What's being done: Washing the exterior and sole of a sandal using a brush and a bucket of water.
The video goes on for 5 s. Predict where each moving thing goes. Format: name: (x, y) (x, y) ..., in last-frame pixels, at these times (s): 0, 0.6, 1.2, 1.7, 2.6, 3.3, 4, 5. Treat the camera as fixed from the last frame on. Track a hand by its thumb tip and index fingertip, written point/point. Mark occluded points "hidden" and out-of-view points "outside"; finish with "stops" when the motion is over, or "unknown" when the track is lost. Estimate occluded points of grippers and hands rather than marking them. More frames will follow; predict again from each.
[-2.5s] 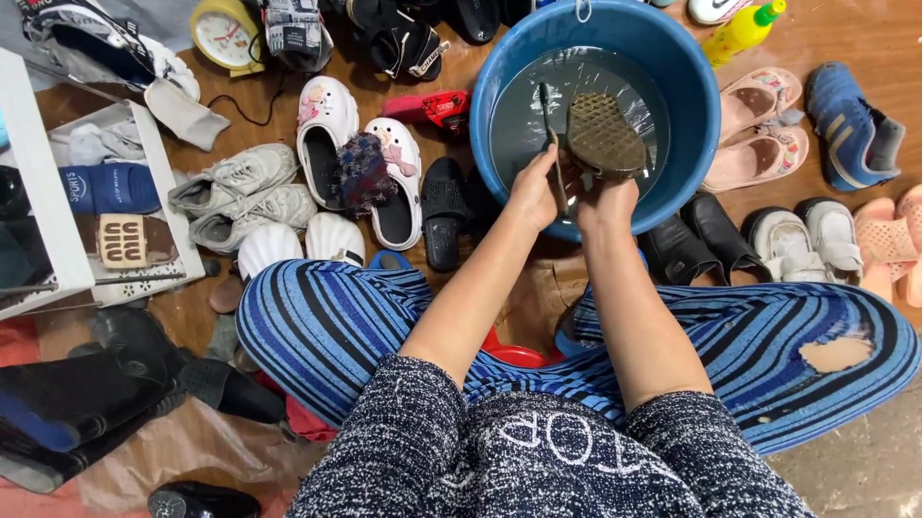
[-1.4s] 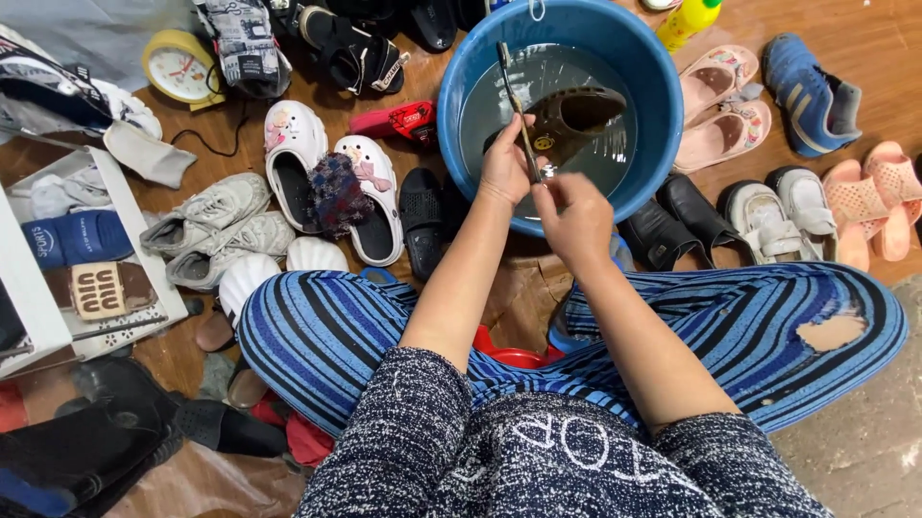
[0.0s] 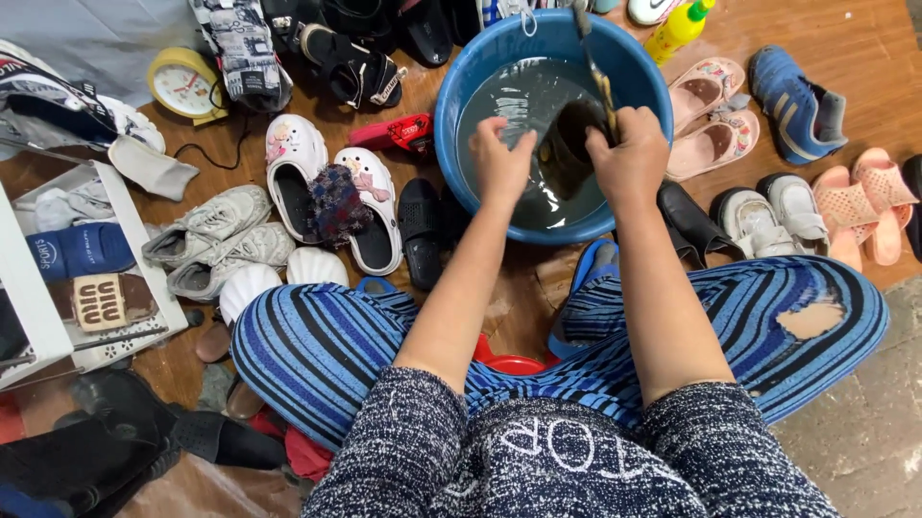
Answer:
olive brown clog sandal: (572, 147) (533, 143) (475, 143) (425, 148) (435, 141) stops
thin dark scrubbing brush: (598, 75) (521, 110) (577, 121) (534, 154) (432, 163) (430, 150) (532, 149) (426, 152)
left hand: (536, 135)/(504, 124) (535, 182)/(534, 185) (493, 174)/(479, 168) (418, 176)/(415, 145) (430, 184)/(418, 143) (435, 175)/(424, 142) stops
right hand: (590, 132)/(614, 140) (550, 145)/(562, 146) (584, 150)/(592, 139) (548, 169)/(544, 160) (460, 196)/(449, 174) (454, 183)/(447, 164) (540, 167)/(538, 156) (456, 187)/(444, 167)

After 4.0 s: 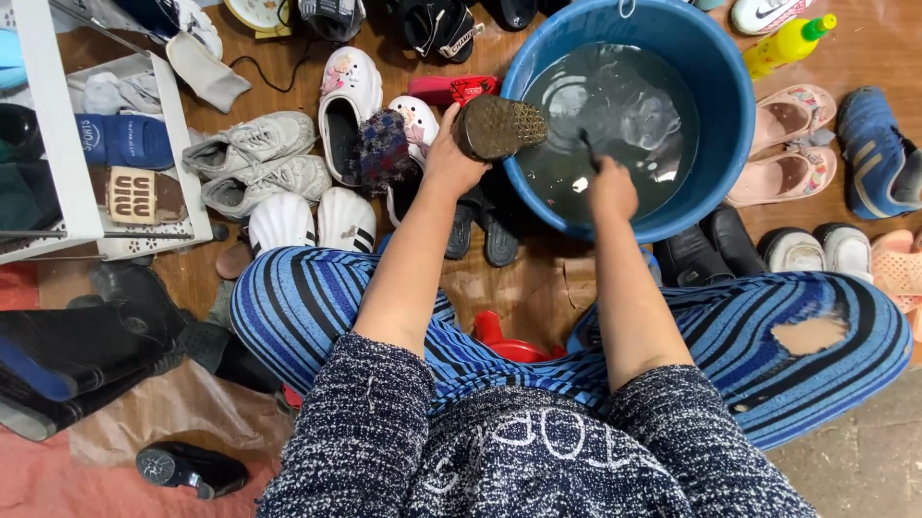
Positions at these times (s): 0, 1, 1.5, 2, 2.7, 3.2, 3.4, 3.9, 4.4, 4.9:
thin dark scrubbing brush: (592, 155) (492, 133) (517, 137) (527, 142) (502, 138) (515, 147) (504, 159) (486, 163) (506, 168) (588, 182)
right hand: (595, 176)/(596, 164) (512, 176)/(506, 153) (529, 173)/(523, 151) (534, 176)/(531, 156) (517, 175)/(511, 153) (523, 180)/(518, 158) (512, 194)/(508, 173) (504, 209)/(497, 187) (519, 212)/(519, 189) (603, 203)/(599, 202)

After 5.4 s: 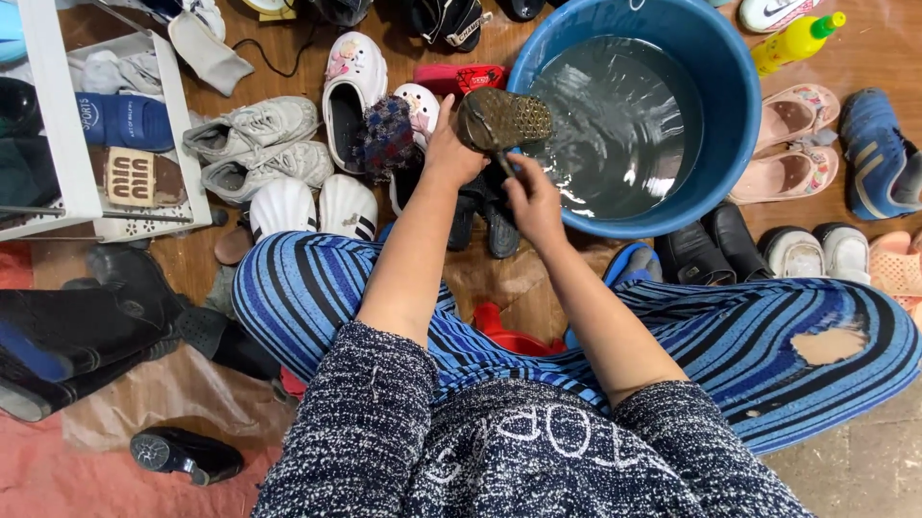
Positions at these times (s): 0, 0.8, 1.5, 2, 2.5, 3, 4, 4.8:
thin dark scrubbing brush: (496, 147) (529, 143) (587, 167) (501, 162) (506, 167) (521, 166) (506, 170) (514, 177)
left hand: (484, 154)/(490, 117) (482, 154)/(484, 118) (484, 140)/(490, 112) (483, 142)/(489, 107) (484, 145)/(490, 115) (480, 143)/(488, 113) (480, 135)/(488, 112) (481, 133)/(490, 111)
right hand: (510, 185)/(510, 157) (532, 174)/(534, 148) (603, 189)/(594, 182) (514, 203)/(511, 183) (511, 204)/(511, 185) (529, 206)/(528, 189) (515, 208)/(515, 187) (517, 207)/(520, 187)

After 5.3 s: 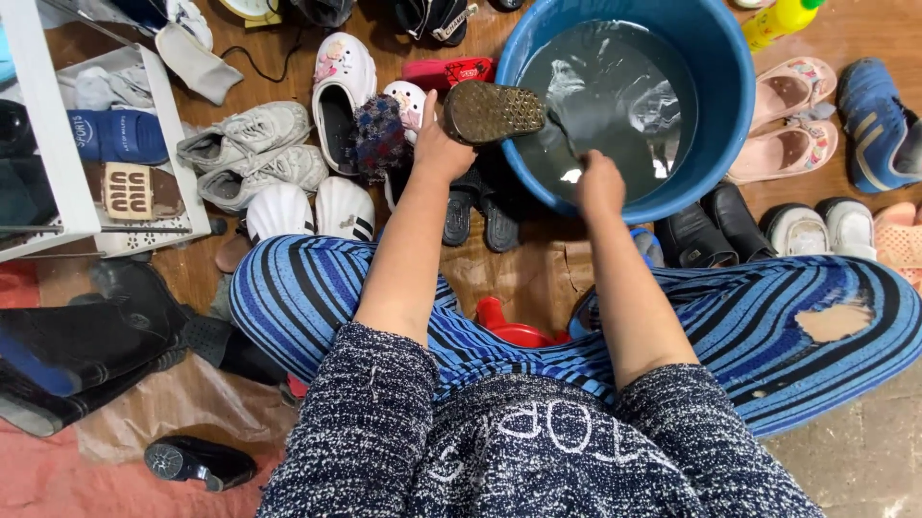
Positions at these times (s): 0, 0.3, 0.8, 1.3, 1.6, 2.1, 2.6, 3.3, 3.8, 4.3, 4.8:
thin dark scrubbing brush: (571, 144) (573, 146) (509, 141) (530, 134) (514, 126) (521, 127) (541, 130) (590, 144) (521, 135) (526, 140) (516, 133)
left hand: (471, 134)/(480, 112) (465, 133)/(476, 110) (466, 130)/(472, 109) (461, 131)/(473, 109) (465, 128)/(472, 110) (458, 142)/(470, 105) (458, 142)/(471, 106) (456, 146)/(470, 109) (463, 134)/(475, 110) stops
right hand: (586, 166)/(582, 160) (590, 175)/(587, 164) (521, 178)/(517, 162) (539, 166)/(539, 149) (526, 163)/(525, 143) (529, 152)/(528, 142) (553, 156)/(552, 150) (606, 170)/(605, 170) (533, 168)/(534, 155) (539, 168)/(541, 161) (528, 164)/(531, 153)

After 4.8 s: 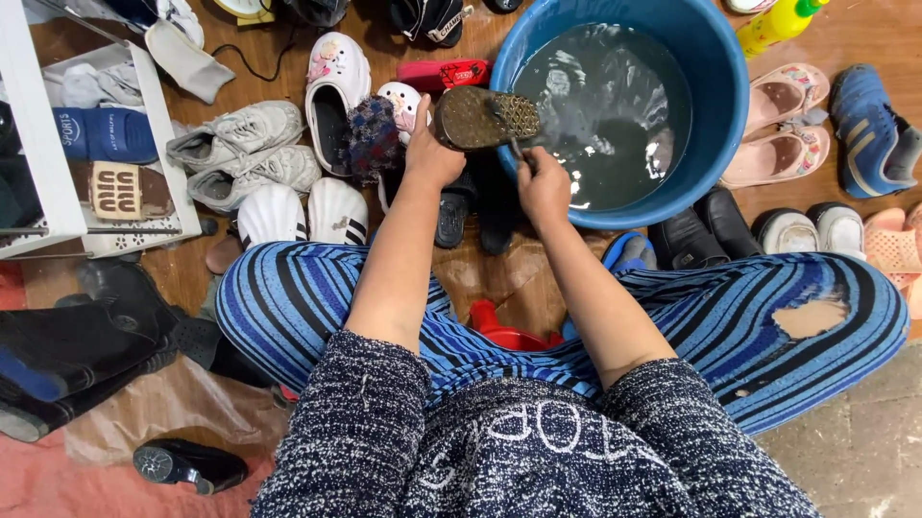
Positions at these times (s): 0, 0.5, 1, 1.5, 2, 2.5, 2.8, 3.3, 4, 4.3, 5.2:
thin dark scrubbing brush: (510, 135) (494, 123) (501, 117) (499, 118) (504, 122) (515, 124) (511, 118) (517, 124) (518, 126) (532, 127) (523, 146)
right hand: (522, 166)/(525, 156) (513, 156)/(513, 145) (526, 145)/(524, 131) (523, 146)/(521, 133) (522, 150)/(522, 140) (535, 147)/(537, 140) (532, 140)/(533, 134) (536, 147)/(536, 140) (540, 154)/(541, 148) (552, 151)/(553, 147) (542, 173)/(544, 163)

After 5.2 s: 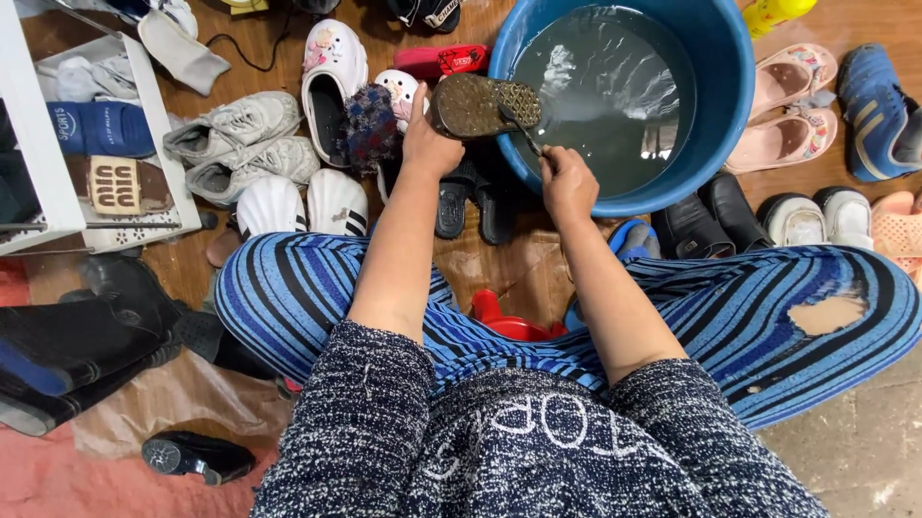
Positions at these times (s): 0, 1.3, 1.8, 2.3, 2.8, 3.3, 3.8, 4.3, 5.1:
thin dark scrubbing brush: (524, 135) (530, 153) (571, 139) (509, 146) (516, 147) (525, 149) (580, 137) (544, 129) (542, 144)
left hand: (455, 125)/(468, 94) (456, 128)/(470, 94) (456, 126)/(467, 93) (452, 126)/(465, 96) (456, 124)/(468, 98) (460, 131)/(468, 106) (466, 131)/(463, 102) (472, 127)/(460, 119) (467, 125)/(460, 136)
right hand: (544, 162)/(547, 152) (550, 175)/(551, 164) (587, 161)/(584, 154) (523, 178)/(522, 171) (522, 185)/(519, 179) (523, 185)/(525, 176) (598, 163)/(595, 158) (552, 144)/(551, 133) (543, 163)/(544, 153)

